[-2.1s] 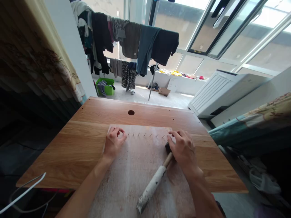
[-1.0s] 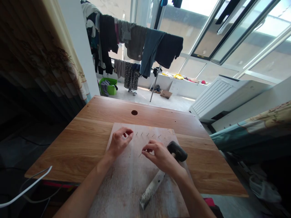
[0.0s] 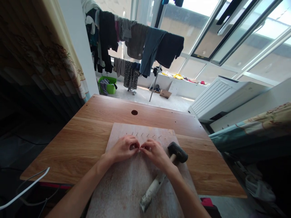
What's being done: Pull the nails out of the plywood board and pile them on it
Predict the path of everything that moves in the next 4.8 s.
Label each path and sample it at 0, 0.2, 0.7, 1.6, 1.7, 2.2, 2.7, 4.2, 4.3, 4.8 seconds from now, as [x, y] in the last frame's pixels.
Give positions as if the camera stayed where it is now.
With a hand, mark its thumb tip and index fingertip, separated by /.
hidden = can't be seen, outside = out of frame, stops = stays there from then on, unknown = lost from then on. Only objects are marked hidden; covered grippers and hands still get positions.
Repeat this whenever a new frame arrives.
steel nail: [138, 149] hidden hidden [135, 154] stops
steel nail: [132, 134] [132, 134] hidden hidden hidden [132, 133] [133, 133] [133, 156] [134, 157] [134, 159]
left hand: [137, 148]/[139, 150] [138, 152]/[138, 151] [138, 148]/[135, 151] [135, 145]/[137, 145] [133, 139]/[135, 138] [134, 133]/[135, 132] [133, 132]/[134, 133] [131, 154]/[132, 156] stops
right hand: [141, 149]/[140, 151] [142, 150]/[140, 151] [142, 150]/[140, 152] [155, 138]/[153, 140] [160, 136]/[158, 138] [162, 135]/[161, 139] [162, 132]/[159, 135] [156, 135]/[155, 136] [155, 134]/[155, 135] [155, 134]/[155, 138]

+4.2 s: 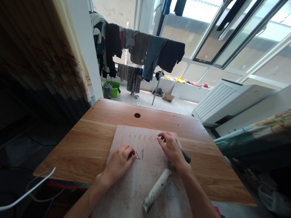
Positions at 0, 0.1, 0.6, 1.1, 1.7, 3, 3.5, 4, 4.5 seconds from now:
steel nail: [157, 139] [157, 139] [157, 139] [153, 138] [145, 159] stops
steel nail: [140, 137] [140, 137] [140, 137] [140, 137] [139, 135] [138, 170] hidden hidden hidden
steel nail: [151, 138] [151, 138] [151, 138] [151, 138] [151, 138] [148, 140] [145, 171] stops
steel nail: [145, 137] [145, 137] [145, 137] [145, 137] [145, 137] [145, 137] [145, 137] [145, 136] [145, 161]
left hand: [134, 155]/[134, 158] [134, 155]/[135, 158] [134, 157]/[136, 157] [134, 155]/[136, 156] [141, 136]/[143, 135] [137, 174]/[141, 174] [135, 170]/[139, 164] [135, 168]/[139, 164] [135, 167]/[140, 158]
right hand: [158, 138]/[157, 138] [158, 137]/[157, 137] [157, 137]/[157, 140] [154, 138]/[154, 141] [148, 153]/[150, 158] [150, 141]/[149, 144] [146, 149]/[145, 149] [146, 134]/[145, 137] [149, 163]/[146, 165]

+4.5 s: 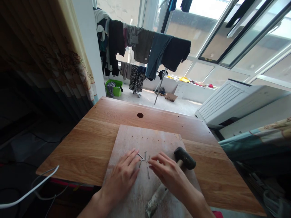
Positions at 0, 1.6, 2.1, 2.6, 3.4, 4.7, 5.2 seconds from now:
plywood board: [148, 172] [147, 171] [129, 158] [104, 146] [106, 147] [137, 155] [140, 161]
right hand: [152, 165]/[149, 168] [190, 182]/[195, 177] [171, 174]/[173, 168] [140, 163]/[140, 154] [137, 171]/[137, 161] [175, 175]/[174, 169] unknown

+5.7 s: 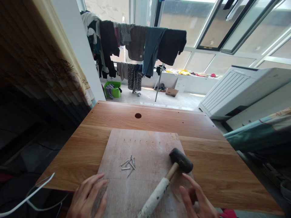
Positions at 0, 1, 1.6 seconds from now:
black rubber mallet with white handle: [165, 183] [174, 184] [175, 186]

